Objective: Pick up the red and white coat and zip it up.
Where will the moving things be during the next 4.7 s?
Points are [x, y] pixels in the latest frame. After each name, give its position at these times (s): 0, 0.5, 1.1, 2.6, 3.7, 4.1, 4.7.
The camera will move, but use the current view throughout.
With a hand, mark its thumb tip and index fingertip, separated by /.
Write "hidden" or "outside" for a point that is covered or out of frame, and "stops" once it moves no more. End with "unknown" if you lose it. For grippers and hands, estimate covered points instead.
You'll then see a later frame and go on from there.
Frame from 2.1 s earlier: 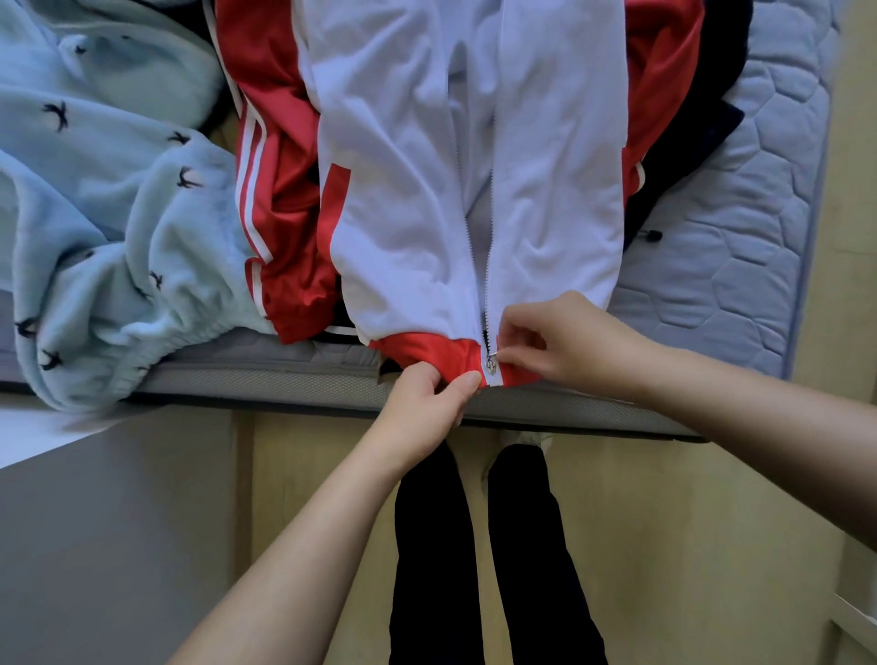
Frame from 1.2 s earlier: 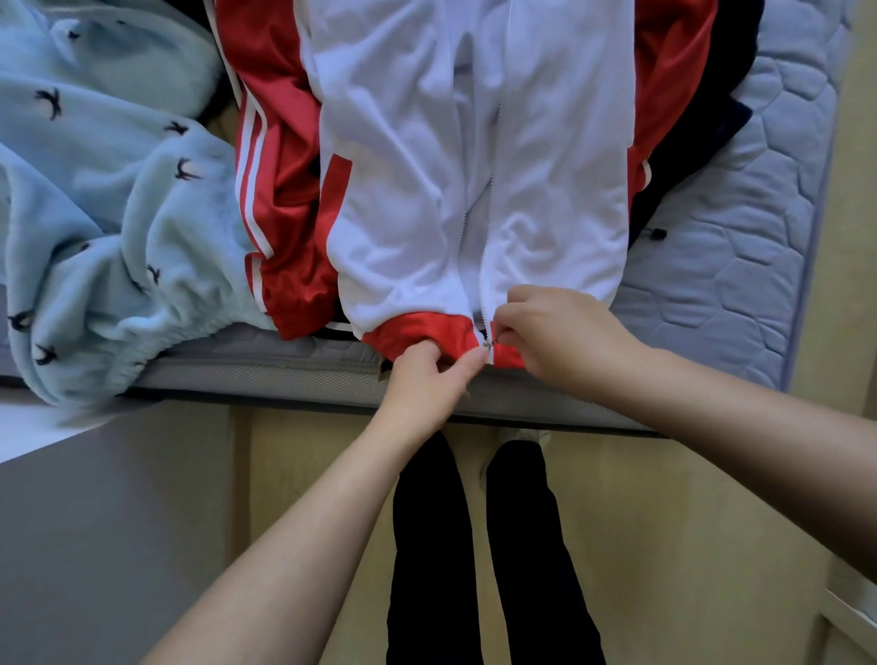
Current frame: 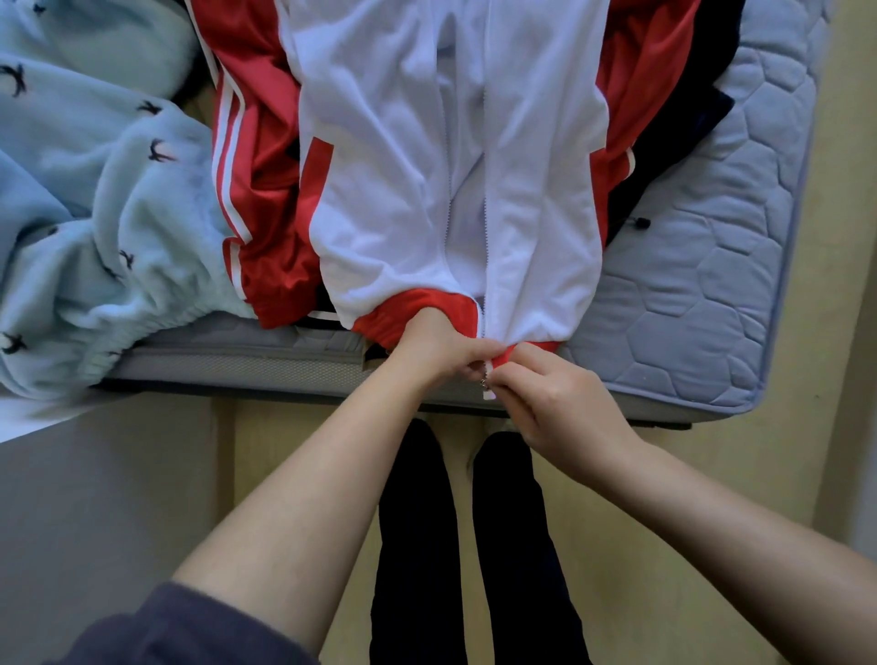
red and white zip jacket: [441, 165] [446, 168] [447, 175] [452, 173] [442, 27] [443, 30] [442, 52]
left hand: [505, 343]/[484, 358] [505, 345]/[491, 354] [486, 335]/[487, 336] [494, 346]/[475, 376] [514, 214]/[490, 232] [448, 258]/[422, 261] [416, 244]/[403, 249]
right hand: [498, 379]/[500, 386] [504, 364]/[482, 385] [517, 362]/[520, 357] [512, 352]/[493, 375] [522, 185]/[528, 185] [529, 82]/[532, 77] [505, 67]/[503, 64]

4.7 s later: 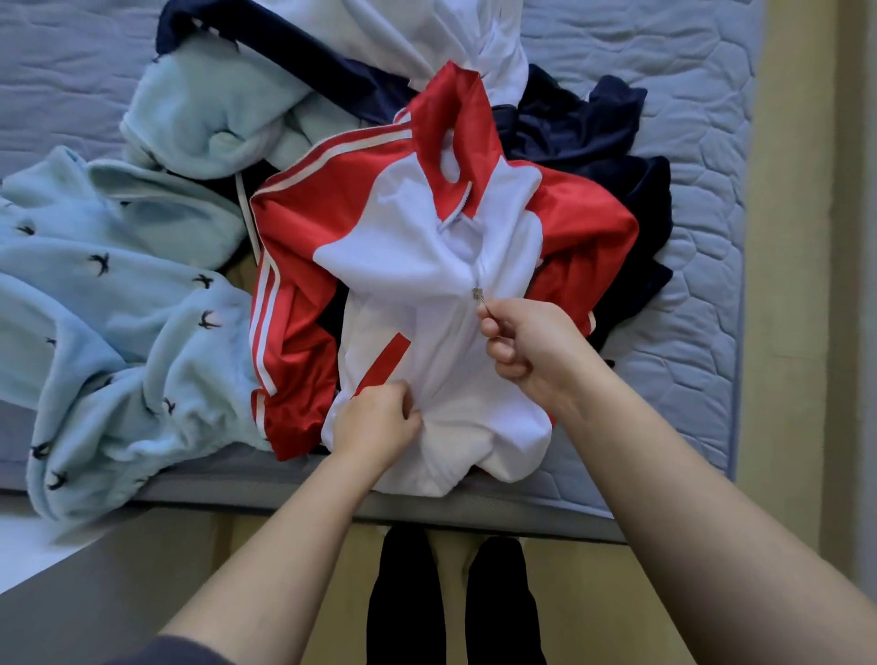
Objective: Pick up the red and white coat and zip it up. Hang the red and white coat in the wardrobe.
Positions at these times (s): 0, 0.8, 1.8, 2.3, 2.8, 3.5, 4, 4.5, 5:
red and white zip jacket: [436, 281] [451, 314] [459, 333] [417, 362] hidden hidden hidden hidden hidden
left hand: [414, 405]/[403, 411] [408, 346]/[408, 336] [449, 280]/[469, 281] [308, 292]/[366, 301] unknown
right hand: [481, 308]/[478, 314] [498, 322]/[491, 338] [526, 326]/[543, 306] [485, 288]/[470, 268] unknown

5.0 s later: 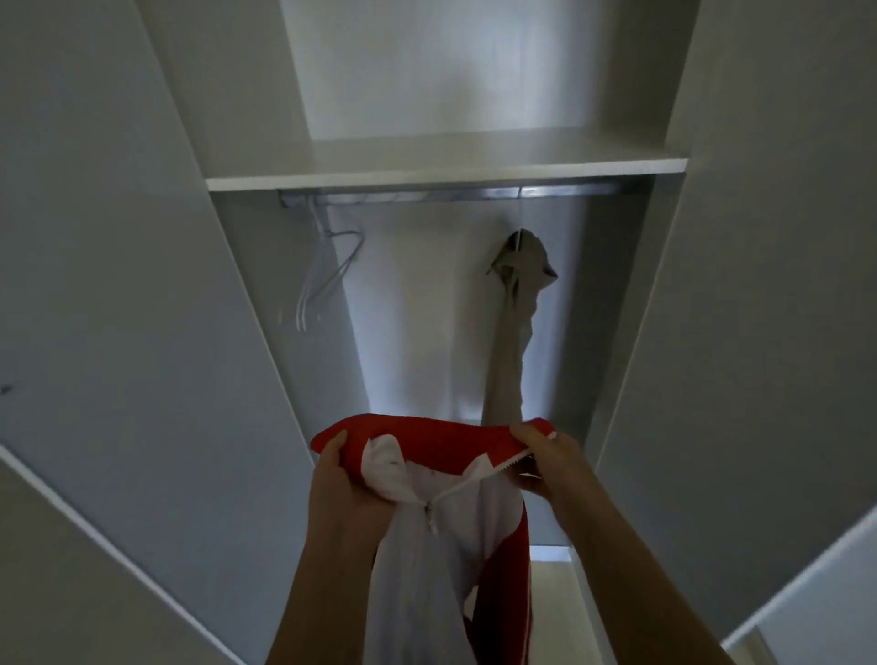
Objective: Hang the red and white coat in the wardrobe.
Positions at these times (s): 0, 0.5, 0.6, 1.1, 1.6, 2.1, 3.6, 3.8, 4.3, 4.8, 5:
red and white zip jacket: [441, 528] [362, 410] [344, 397] [305, 363] [315, 368] [333, 362] [450, 464] [454, 456] [455, 429] [467, 431] [481, 443]
white wire hanger: [329, 271] [329, 271] [329, 271] [329, 271] [330, 265] [358, 259] [503, 284] [479, 332] [479, 409] [495, 426] [505, 439]
left hand: [359, 427]/[389, 427] [315, 348]/[335, 351] [302, 337]/[322, 341] [271, 316]/[288, 318] [279, 314]/[297, 318] [302, 306]/[318, 309] [425, 346]/[430, 358] [417, 333]/[422, 345] [399, 307]/[401, 307] [417, 312]/[413, 328] [429, 320]/[424, 338]
right hand: [510, 427]/[508, 436] [392, 325]/[395, 325] [364, 311]/[363, 316] [300, 293]/[308, 300] [344, 273]/[336, 285] [378, 262]/[372, 276] [557, 276]/[534, 293] [520, 329]/[510, 343] [520, 413]/[520, 436] [517, 436]/[521, 456] [524, 450]/[522, 469]

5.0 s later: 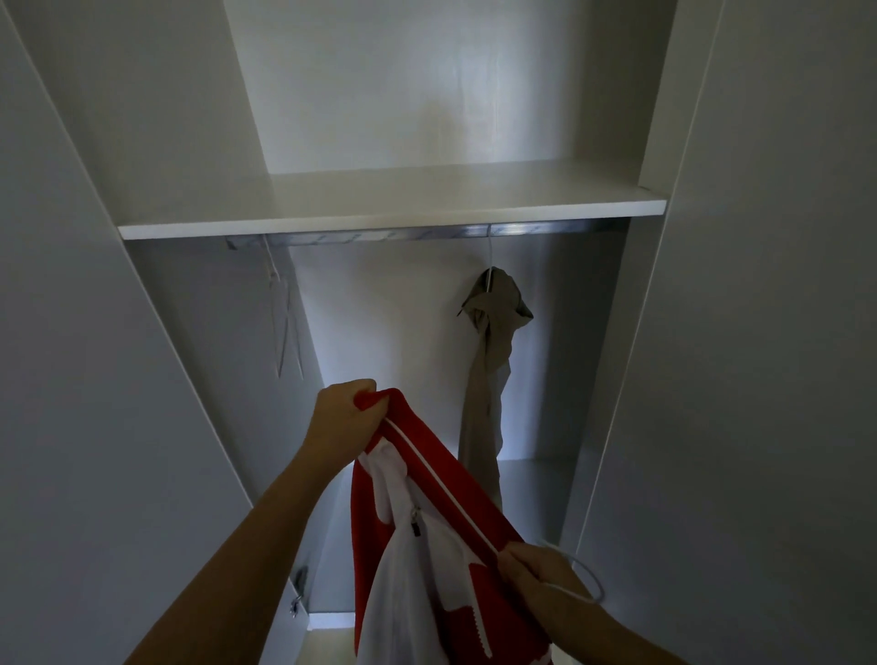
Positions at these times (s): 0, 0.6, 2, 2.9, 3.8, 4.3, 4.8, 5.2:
red and white zip jacket: [438, 548] [498, 533] [510, 459] [526, 460] [521, 485] [436, 428] [404, 361] [420, 339]
white wire hanger: [473, 528] [517, 463] [574, 332] [593, 377] [520, 371] [426, 333] [415, 291] [423, 262]
left hand: [378, 390]/[369, 416] [380, 373]/[386, 380] [438, 385]/[427, 336] [416, 315]/[425, 322] [401, 362]/[411, 373] [364, 352]/[371, 356] [363, 300]/[371, 303] [370, 272]/[374, 275]
right hand: [493, 551]/[490, 581] [533, 464]/[528, 496] [605, 329]/[610, 368] [620, 381]/[633, 418] [516, 374]/[526, 393] [415, 350]/[420, 345] [402, 301]/[403, 302] [406, 273]/[419, 272]

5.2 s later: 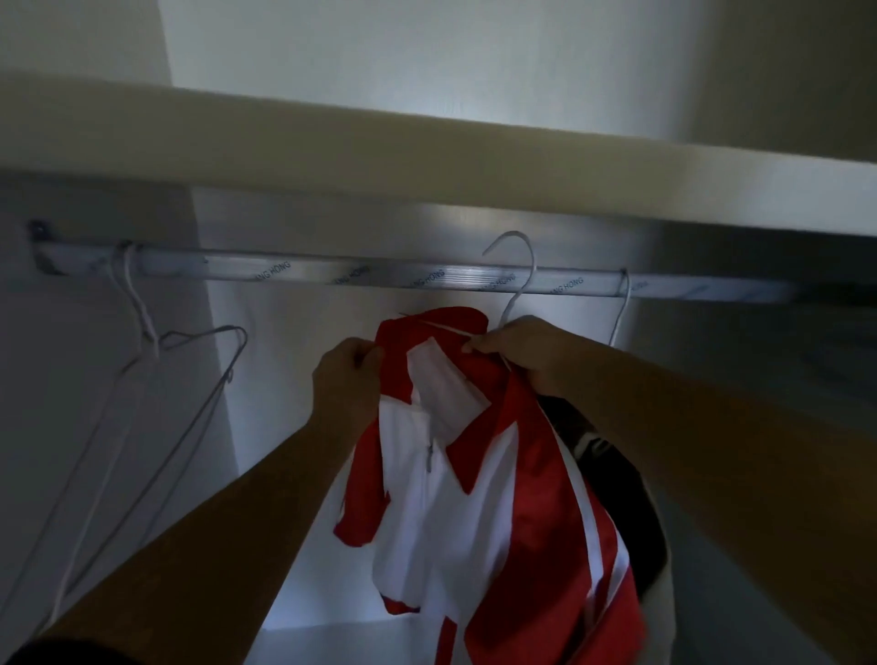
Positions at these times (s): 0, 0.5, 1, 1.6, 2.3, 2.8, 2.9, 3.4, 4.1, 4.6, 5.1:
red and white zip jacket: [480, 500] [494, 508] [498, 539] [491, 530] [520, 552] [507, 530] [511, 527] [534, 536] [530, 534] [551, 541] [540, 535]
white wire hanger: [493, 336] [501, 361] stops
left hand: [374, 347]/[380, 353] [387, 393]/[389, 413] [393, 410]/[399, 418] [387, 532]/[389, 533] [465, 564]/[452, 557] [529, 385]/[504, 405] [543, 387]/[515, 408] [543, 397]/[543, 404] [555, 411]/[538, 411] [546, 373]/[552, 389] [501, 387]/[511, 413]
right hand: [457, 355]/[470, 353] [517, 365]/[526, 343] [451, 485]/[452, 503] [448, 506]/[451, 539] [475, 433]/[465, 458] [568, 431]/[550, 428] [557, 437]/[539, 434] [564, 497]/[560, 508] [582, 570]/[602, 597] [619, 561]/[637, 555] [581, 450]/[574, 427]

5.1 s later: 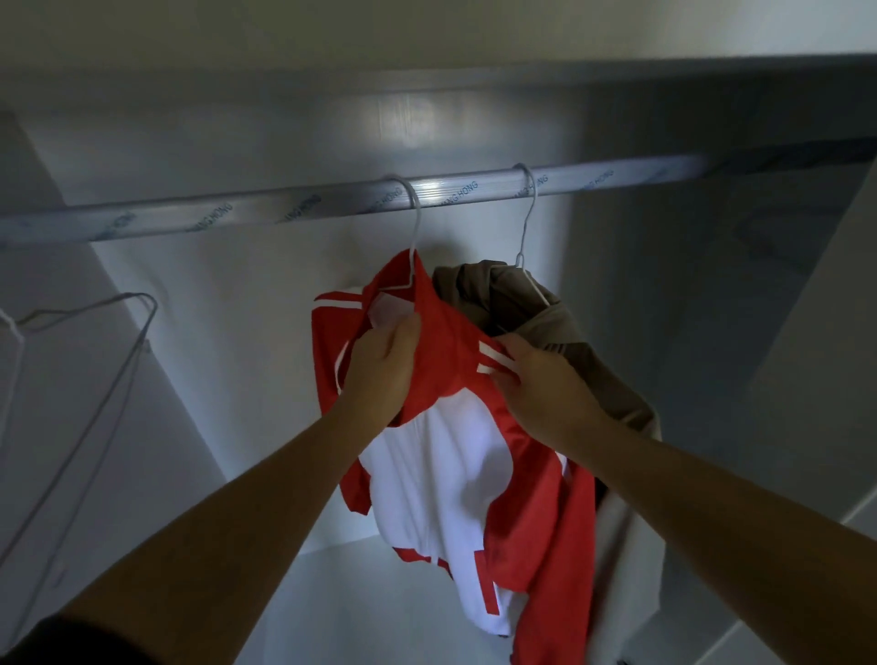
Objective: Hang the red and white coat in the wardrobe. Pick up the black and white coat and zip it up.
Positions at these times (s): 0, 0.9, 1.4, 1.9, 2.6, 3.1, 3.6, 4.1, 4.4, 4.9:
red and white zip jacket: [452, 446] [423, 440] [417, 439] [450, 443] outside hidden hidden hidden hidden hidden
left hand: [404, 312]/[422, 335] [265, 339]/[269, 355] [254, 362]/[244, 359] [395, 310]/[393, 309] outside unknown
right hand: [493, 360]/[488, 338] [483, 340]/[484, 351] [482, 343]/[477, 356] [496, 363]/[487, 345] outside unknown

